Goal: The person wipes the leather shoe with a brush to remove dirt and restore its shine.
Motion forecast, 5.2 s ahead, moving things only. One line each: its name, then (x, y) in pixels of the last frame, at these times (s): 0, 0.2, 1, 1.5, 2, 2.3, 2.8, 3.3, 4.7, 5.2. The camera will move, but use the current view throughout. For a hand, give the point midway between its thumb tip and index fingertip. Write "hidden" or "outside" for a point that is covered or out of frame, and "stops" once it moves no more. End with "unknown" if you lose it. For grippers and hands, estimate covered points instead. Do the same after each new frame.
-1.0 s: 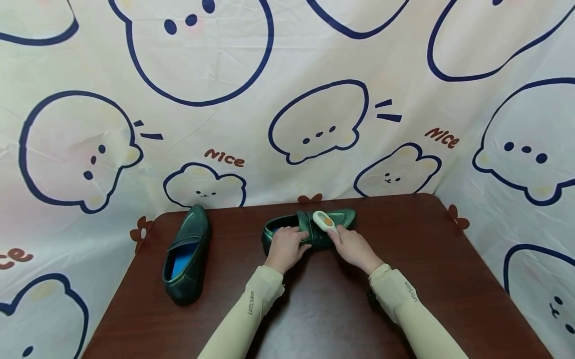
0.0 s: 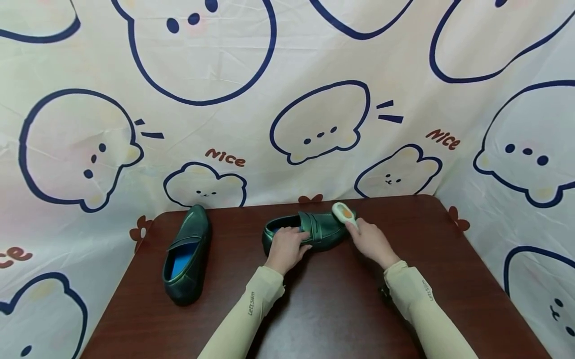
pale green and orange shoe brush: (348, 217) (328, 223) (349, 218) (363, 210) (350, 215) (346, 215) (329, 216) (339, 219) (331, 219) (355, 219)
left hand: (305, 241) (305, 241) (306, 241) (305, 241) (302, 215) (308, 220) (310, 227) stops
right hand: (345, 228) (327, 234) (346, 229) (360, 220) (348, 225) (343, 225) (324, 225) (336, 229) (328, 228) (352, 229)

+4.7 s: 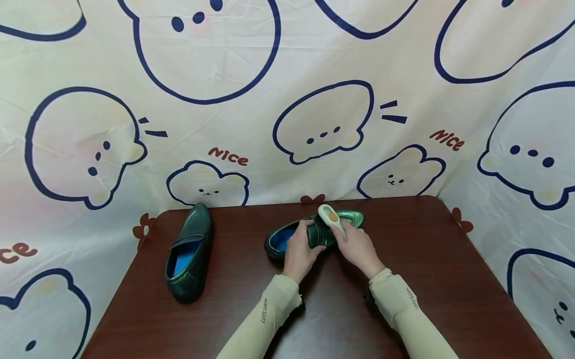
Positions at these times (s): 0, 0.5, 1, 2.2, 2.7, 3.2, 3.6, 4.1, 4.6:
dark green leather loafer: (314, 233) (313, 233) (314, 234) (315, 235) (323, 225) (316, 231) (315, 236) (312, 238) (311, 229)
pale green and orange shoe brush: (333, 219) (357, 219) (341, 215) (381, 212) (380, 204) (356, 212) (353, 215) (353, 215) (350, 220)
left hand: (314, 232) (313, 231) (314, 235) (316, 240) (322, 235) (311, 247) (307, 269) (267, 253) (264, 225)
right hand: (330, 228) (355, 229) (338, 222) (376, 220) (375, 212) (353, 220) (349, 223) (348, 224) (345, 230)

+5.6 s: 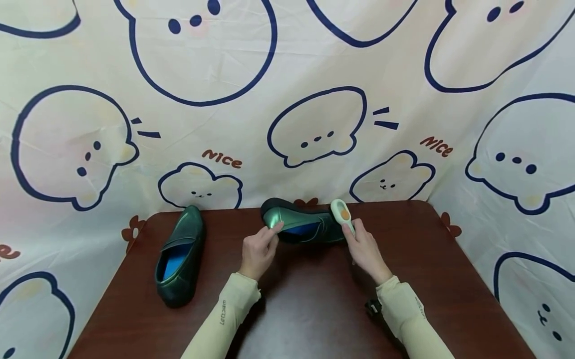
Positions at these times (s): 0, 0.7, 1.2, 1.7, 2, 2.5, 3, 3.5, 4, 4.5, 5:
pale green and orange shoe brush: (344, 216) (301, 224) (293, 225) (317, 221) (324, 217) (290, 219) (301, 218) (317, 213) (288, 217) (314, 222) (319, 222)
left hand: (274, 227) (270, 234) (272, 236) (270, 237) (272, 239) (271, 240) (271, 239) (270, 243) (270, 245) (268, 246) (273, 242)
right hand: (339, 226) (299, 235) (291, 238) (316, 235) (321, 232) (289, 233) (301, 231) (314, 226) (287, 230) (314, 234) (319, 235)

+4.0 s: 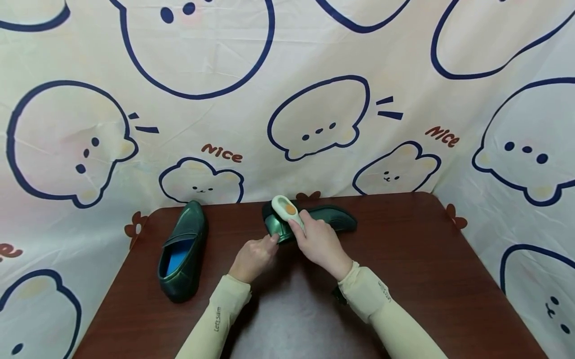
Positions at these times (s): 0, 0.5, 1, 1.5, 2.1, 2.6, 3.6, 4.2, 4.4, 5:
pale green and orange shoe brush: (289, 212) (316, 216) (321, 217) (317, 217) (324, 218) (343, 213) (327, 213) (308, 214) (304, 213) (331, 214)
left hand: (272, 241) (269, 242) (275, 238) (268, 229) stops
right hand: (288, 225) (316, 229) (321, 230) (316, 230) (324, 229) (340, 227) (326, 224) (309, 225) (304, 224) (330, 226)

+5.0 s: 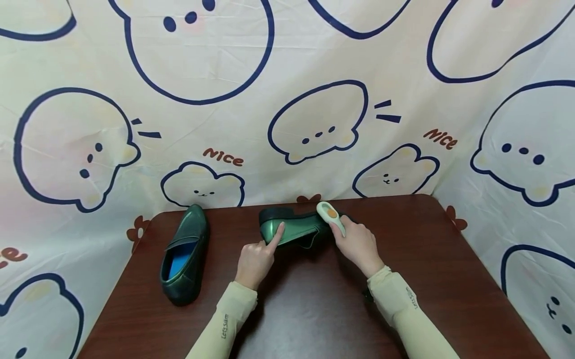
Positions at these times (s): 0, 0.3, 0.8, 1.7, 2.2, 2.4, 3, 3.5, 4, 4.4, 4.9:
pale green and orange shoe brush: (332, 216) (349, 217) (344, 214) (337, 214) (362, 221) (356, 215) (328, 214) (351, 216) (366, 218) (335, 211) (337, 215)
right hand: (330, 228) (347, 229) (341, 226) (334, 226) (358, 232) (352, 228) (325, 225) (347, 228) (362, 227) (332, 220) (334, 224)

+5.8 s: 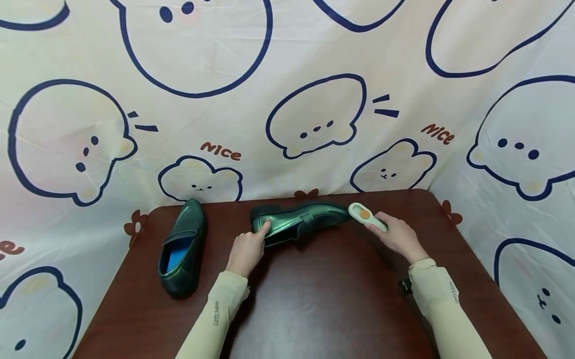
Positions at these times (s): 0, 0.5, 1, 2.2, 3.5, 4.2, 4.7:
dark green leather loafer: (299, 221) (298, 220) (299, 221) (307, 226) (311, 228) (330, 224) (337, 224)
pale green and orange shoe brush: (367, 216) (382, 223) (379, 223) (380, 217) (382, 217) (406, 213) (409, 217)
left hand: (260, 230) (258, 231) (259, 230) (267, 222) (284, 251) (329, 258) (349, 259)
right hand: (364, 224) (381, 228) (377, 229) (377, 223) (379, 224) (403, 219) (407, 222)

